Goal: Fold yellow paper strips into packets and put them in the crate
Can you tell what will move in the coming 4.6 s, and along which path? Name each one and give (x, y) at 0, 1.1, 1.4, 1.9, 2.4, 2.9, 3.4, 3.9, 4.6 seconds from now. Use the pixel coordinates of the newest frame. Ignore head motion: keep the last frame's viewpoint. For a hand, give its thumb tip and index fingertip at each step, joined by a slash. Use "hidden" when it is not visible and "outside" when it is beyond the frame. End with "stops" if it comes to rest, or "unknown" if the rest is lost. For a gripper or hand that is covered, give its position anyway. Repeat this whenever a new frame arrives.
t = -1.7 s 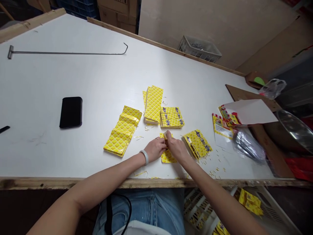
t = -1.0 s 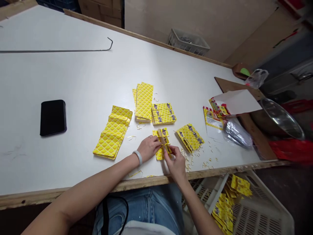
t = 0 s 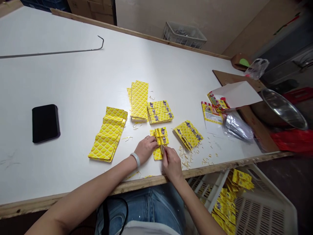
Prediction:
folded yellow printed packet: (160, 143) (159, 144) (159, 145) (160, 146) (160, 146) (160, 151) stops
left hand: (158, 146)/(157, 147) (156, 148)/(157, 150) (156, 150)/(160, 148) (156, 149)/(159, 148) (157, 152)/(160, 149) (156, 142)/(161, 141) (157, 150)/(161, 141) (158, 151)/(161, 141) (157, 149)/(160, 147)
right hand: (165, 152)/(161, 149) (165, 152)/(161, 153) (165, 152)/(162, 153) (165, 155)/(162, 155) (163, 156)/(162, 154) (165, 144)/(162, 140) (168, 153)/(163, 140) (165, 154)/(165, 140) (167, 153)/(163, 147)

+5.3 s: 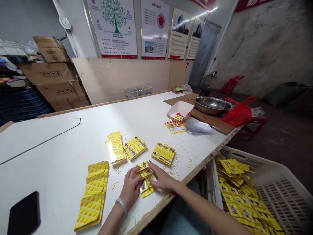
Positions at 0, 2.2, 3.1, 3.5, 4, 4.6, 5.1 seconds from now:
folded yellow printed packet: (146, 179) (243, 202) (251, 198) (256, 193) (267, 201) (265, 204) (274, 223)
left hand: (141, 178)/(145, 177) (224, 201)/(225, 187) (248, 198)/(246, 194) (248, 193)/(245, 190) (246, 180)/(257, 190) (255, 200)/(256, 196) (263, 203)/(267, 202)
right hand: (151, 180)/(147, 167) outside (272, 219)/(269, 214) (267, 223)/(282, 215) (298, 221)/(300, 217) (285, 217)/(296, 219) (295, 231)/outside

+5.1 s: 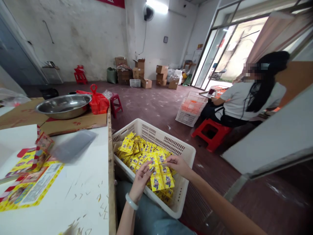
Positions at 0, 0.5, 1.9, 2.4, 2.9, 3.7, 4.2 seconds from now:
left hand: (151, 170)/(150, 161) (152, 168)/(150, 173) (148, 167)/(139, 158) (148, 167)/(141, 158) (149, 173)/(149, 165) (149, 180)/(150, 171) outside

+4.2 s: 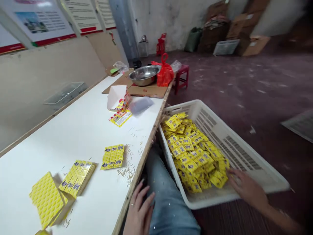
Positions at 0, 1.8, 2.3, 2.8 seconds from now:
left hand: (149, 205)/(154, 193) (129, 155)/(130, 151) unknown
right hand: (229, 177)/(228, 173) (150, 214)/(150, 209) unknown

